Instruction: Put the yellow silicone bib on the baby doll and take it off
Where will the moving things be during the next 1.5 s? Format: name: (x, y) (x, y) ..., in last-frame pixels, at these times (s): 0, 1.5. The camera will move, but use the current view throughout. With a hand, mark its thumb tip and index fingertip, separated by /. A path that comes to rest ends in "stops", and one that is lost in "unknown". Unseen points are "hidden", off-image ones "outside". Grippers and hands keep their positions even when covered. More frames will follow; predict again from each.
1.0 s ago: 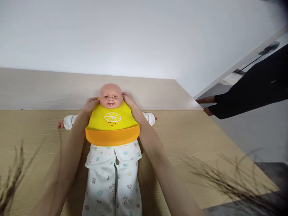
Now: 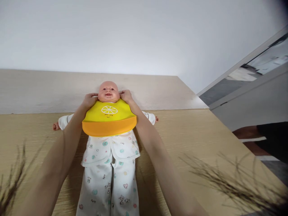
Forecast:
left hand: (100, 99)/(101, 97) (88, 108)/(87, 103)
right hand: (120, 96)/(118, 96) (128, 106)/(127, 102)

